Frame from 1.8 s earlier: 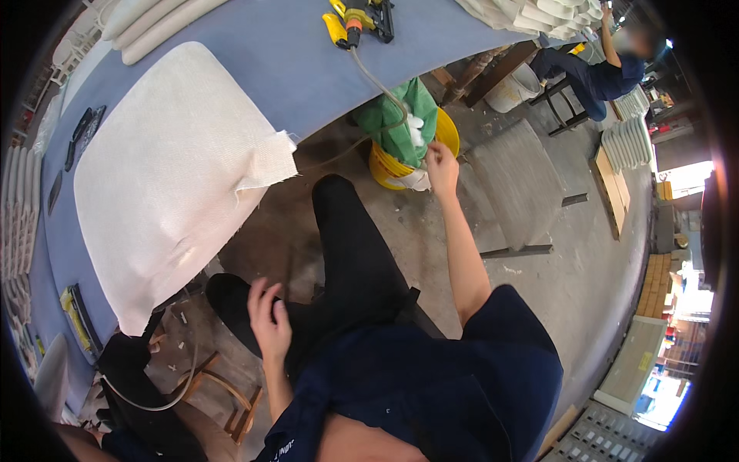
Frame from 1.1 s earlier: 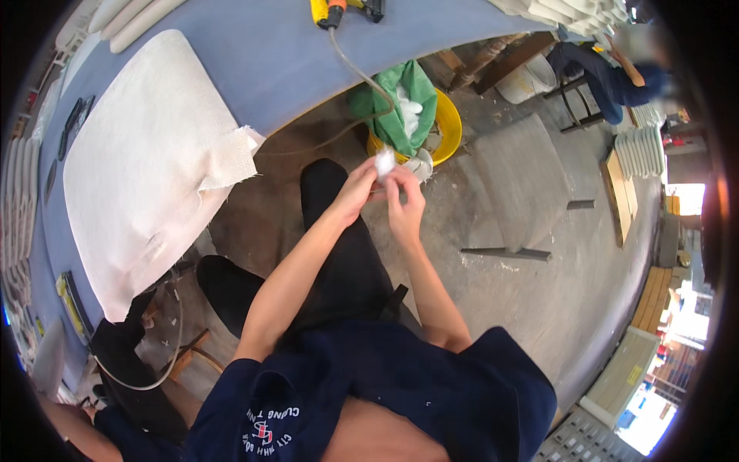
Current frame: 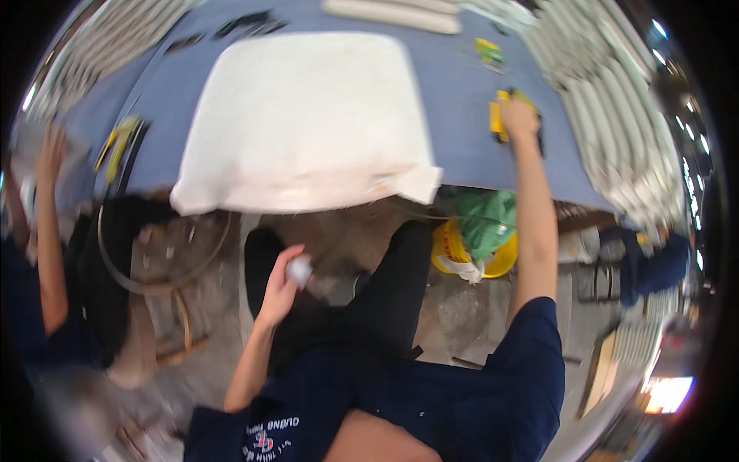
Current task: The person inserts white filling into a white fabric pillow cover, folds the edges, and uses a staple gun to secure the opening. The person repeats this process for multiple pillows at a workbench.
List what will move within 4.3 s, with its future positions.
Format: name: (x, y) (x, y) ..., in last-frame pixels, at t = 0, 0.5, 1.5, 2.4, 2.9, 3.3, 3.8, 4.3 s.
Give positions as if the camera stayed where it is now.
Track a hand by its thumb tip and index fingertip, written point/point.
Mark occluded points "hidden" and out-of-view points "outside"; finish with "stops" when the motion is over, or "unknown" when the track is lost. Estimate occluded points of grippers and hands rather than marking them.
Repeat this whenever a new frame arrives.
white fabric-covered cushion: (309, 121) (309, 121) (309, 121) (309, 121) (343, 143) (342, 141) (335, 146) (333, 163)
long yellow-handled screwdriver: (505, 97) (540, 140) (387, 264) (410, 271) (357, 271) (265, 261) (261, 280) (346, 304)
wad of white filling: (299, 270) (333, 268) (199, 228) (259, 268) hidden hidden hidden hidden
tuft of white filling: hidden hidden (345, 261) (374, 275) (315, 266) (261, 235) (262, 244) (263, 252)
left hand: (296, 279)/(302, 249) (325, 276)/(325, 263) (191, 237)/(191, 227) (262, 275)/(255, 265) (252, 218)/(251, 215) (249, 209)/(260, 218) (250, 241)/(251, 249) (248, 234)/(262, 229)
right hand: (498, 100)/(510, 108) (529, 145)/(529, 135) (358, 264)/(357, 258) (384, 274)/(379, 264) (330, 273)/(324, 255) (273, 249)/(273, 234) (261, 287)/(263, 245) (367, 327)/(349, 299)

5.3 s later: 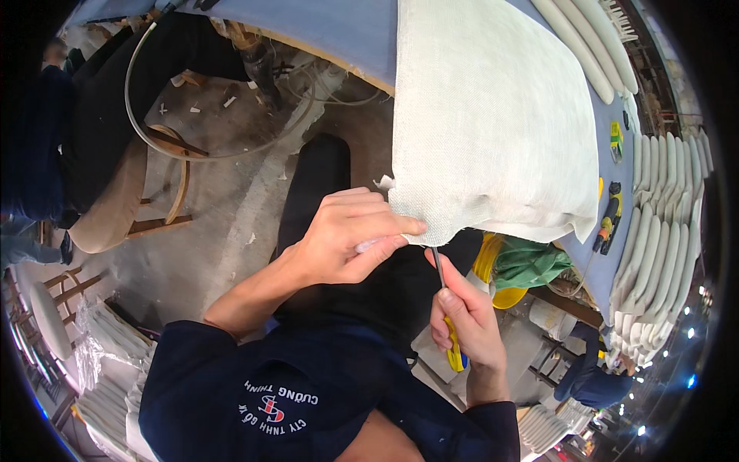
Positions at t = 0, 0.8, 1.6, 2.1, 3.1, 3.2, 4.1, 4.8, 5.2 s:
long yellow-handled screwdriver: (446, 303) (467, 305) (450, 303) (453, 303) (445, 300) (443, 301) (404, 263) (467, 296) (479, 290)
wad of white filling: (365, 246) hidden (361, 192) (349, 185) (365, 195) (366, 191) (349, 245) (324, 207) (372, 185)
tuft of white filling: hidden hidden hidden hidden hidden hidden hidden (434, 267) (444, 249)
left hand: (397, 240)/(419, 226) (413, 249)/(446, 230) (364, 185)/(397, 132) (359, 180)/(397, 129) (366, 184)/(419, 133) (372, 191)/(403, 117) (347, 215)/(359, 175) (347, 212)/(312, 132) (382, 170)/(421, 156)
right hand: (441, 292)/(428, 254) (459, 280)/(446, 236) (445, 288)/(439, 241) (447, 293)/(441, 250) (436, 286)/(429, 245) (437, 290)/(432, 249) (360, 264)/(375, 232) (434, 280)/(445, 271) (448, 266)/(450, 250)

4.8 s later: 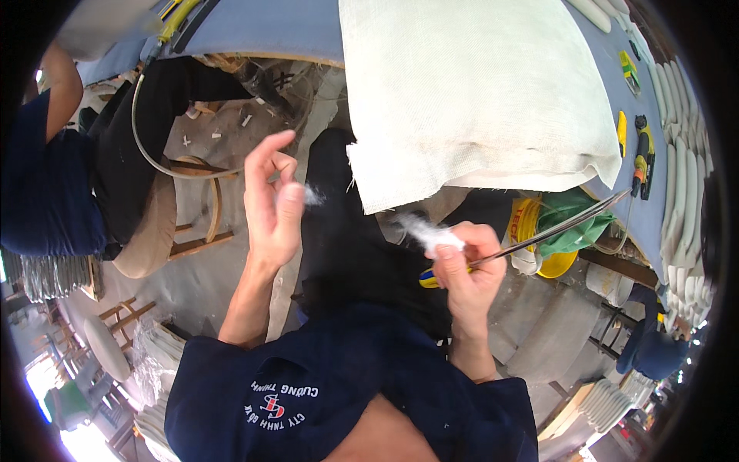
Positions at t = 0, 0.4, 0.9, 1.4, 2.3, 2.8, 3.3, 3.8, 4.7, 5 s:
white fabric-covered cushion: (473, 92) (481, 83) (480, 76) (476, 82) (468, 79) (470, 68) (469, 79) (469, 79) (469, 79) (479, 61)
long yellow-handled screwdriver: (476, 262) (484, 253) (361, 174) (356, 219) (408, 264) (436, 272) (451, 282) (449, 277) (485, 259) (547, 270)
wad of white filling: (303, 194) (339, 163) (323, 103) (308, 138) (327, 195) (335, 201) (324, 178) (334, 172) (397, 231) hidden
tuft of white filling: (434, 236) (435, 213) (375, 140) hidden hidden hidden hidden hidden hidden hidden
left hand: (322, 194)/(281, 131) (351, 147)/(375, 123) (365, 96)/(341, 122) (354, 134)/(347, 132) (362, 181)/(374, 165) (360, 188)/(377, 169) (342, 165)/(353, 120) (349, 158)/(359, 104) (405, 233)/(413, 228) (324, 105)/(346, 90)
right hand: (436, 249)/(447, 237) (445, 231)/(441, 213) (371, 154)/(381, 134) (335, 232)/(375, 150) (404, 256)/(394, 214) (424, 248)/(414, 200) (446, 255)/(437, 204) (437, 249)/(428, 200) (473, 256)/(465, 255) (562, 255)/(561, 247)

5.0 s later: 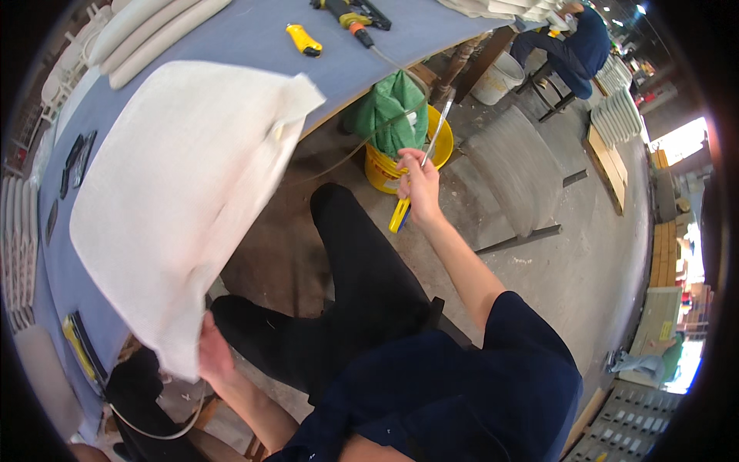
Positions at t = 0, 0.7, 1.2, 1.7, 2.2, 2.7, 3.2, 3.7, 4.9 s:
white fabric-covered cushion: (179, 191) (167, 183) (167, 183) (167, 183) (167, 183) (167, 183) (167, 183) (167, 183) (156, 196)
long yellow-handled screwdriver: (416, 179) (436, 162) (426, 178) (412, 169) (410, 173) (417, 148) (412, 224) (350, 277) (334, 130)
wad of white filling: hidden (425, 132) (398, 141) (391, 150) (400, 153) (324, 237) (328, 247) (304, 268) (297, 117)
left hand: (170, 332)/(167, 309) (328, 227)/(335, 223) (392, 154)/(394, 143) (377, 161)/(376, 159) (392, 166)/(383, 175) (328, 236)/(341, 244) (325, 246)/(334, 239) (305, 263)/(286, 215) (248, 112)/(243, 124)
right hand: (408, 157)/(401, 153) (439, 141)/(438, 142) (415, 158)/(410, 156) (399, 154)/(394, 155) (399, 155)/(400, 159) (410, 133)/(426, 129) (398, 191)/(398, 180) (307, 262)/(294, 253) (305, 125)/(309, 108)

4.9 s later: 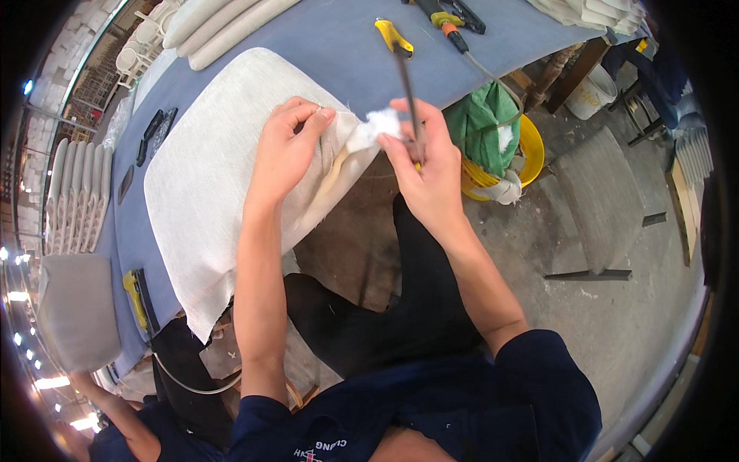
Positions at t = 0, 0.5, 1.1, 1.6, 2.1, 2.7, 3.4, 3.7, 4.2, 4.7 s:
white fabric-covered cushion: (237, 179) (241, 181) (244, 170) (251, 173) (249, 166) (248, 162) (243, 160) (240, 163) stops
long yellow-handled screwdriver: (416, 144) (369, 184) (431, 205) (405, 218) (419, 246) (404, 246) (366, 255) (402, 255) (396, 252) (403, 252)
wad of white filling: (379, 127) (353, 133) (361, 137) (359, 140) hidden hidden hidden hidden hidden hidden
left hand: (329, 114)/(325, 125) (340, 135)/(337, 135) (339, 131)/(343, 127) (334, 129)/(339, 124) (351, 150)/(359, 138) (330, 130)/(342, 112) (321, 118)/(338, 107) (322, 121)/(339, 111) (323, 123)/(341, 114) (332, 127)/(347, 119)
right hand: (386, 136)/(391, 118) (365, 177)/(357, 139) (429, 221)/(421, 178) (406, 241)/(394, 202) (401, 221)/(378, 199) (384, 183)/(356, 176) (361, 201)/(340, 180) (392, 213)/(366, 197) (388, 218)/(365, 200) (395, 221)/(374, 201)

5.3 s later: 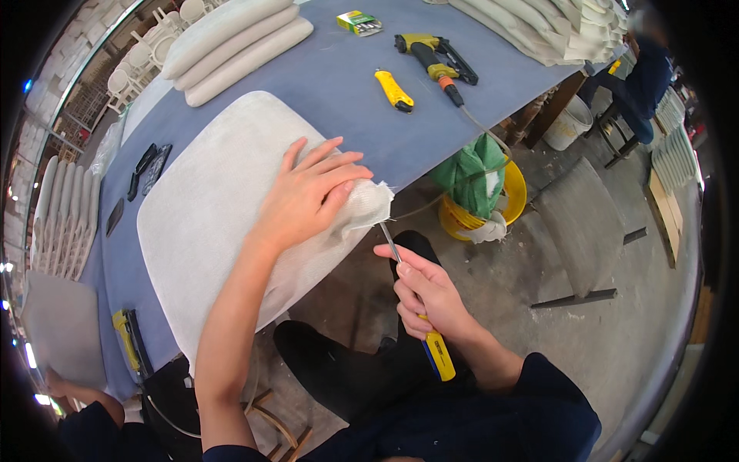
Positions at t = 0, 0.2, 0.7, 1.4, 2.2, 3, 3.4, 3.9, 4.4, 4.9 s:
white fabric-covered cushion: (242, 217) (249, 210) (244, 209) (235, 222) (242, 224) (300, 192) (298, 199) (279, 232) (273, 233) (293, 216)
long yellow-handled screwdriver: (418, 303) (398, 311) (435, 337) (451, 338) (441, 162) (391, 94) (391, 94) hidden hidden hidden
left hand: (343, 185)/(361, 177) (353, 190)/(369, 181) (371, 217)/(368, 181) (366, 197)/(367, 175) (370, 200)/(366, 177) (343, 191)/(350, 178) (327, 184)/(339, 182) (330, 171)/(346, 178) (333, 182)/(351, 188) (337, 258)/(352, 216)
right hand: (402, 268)/(377, 253) (389, 278)/(370, 270) (432, 341)/(429, 340) (438, 348)/(443, 333) (434, 179)/(441, 146) (376, 211)/(378, 191) (358, 230)/(368, 216) (355, 214)/(354, 212) (357, 209)/(358, 202) (372, 242)/(373, 230)

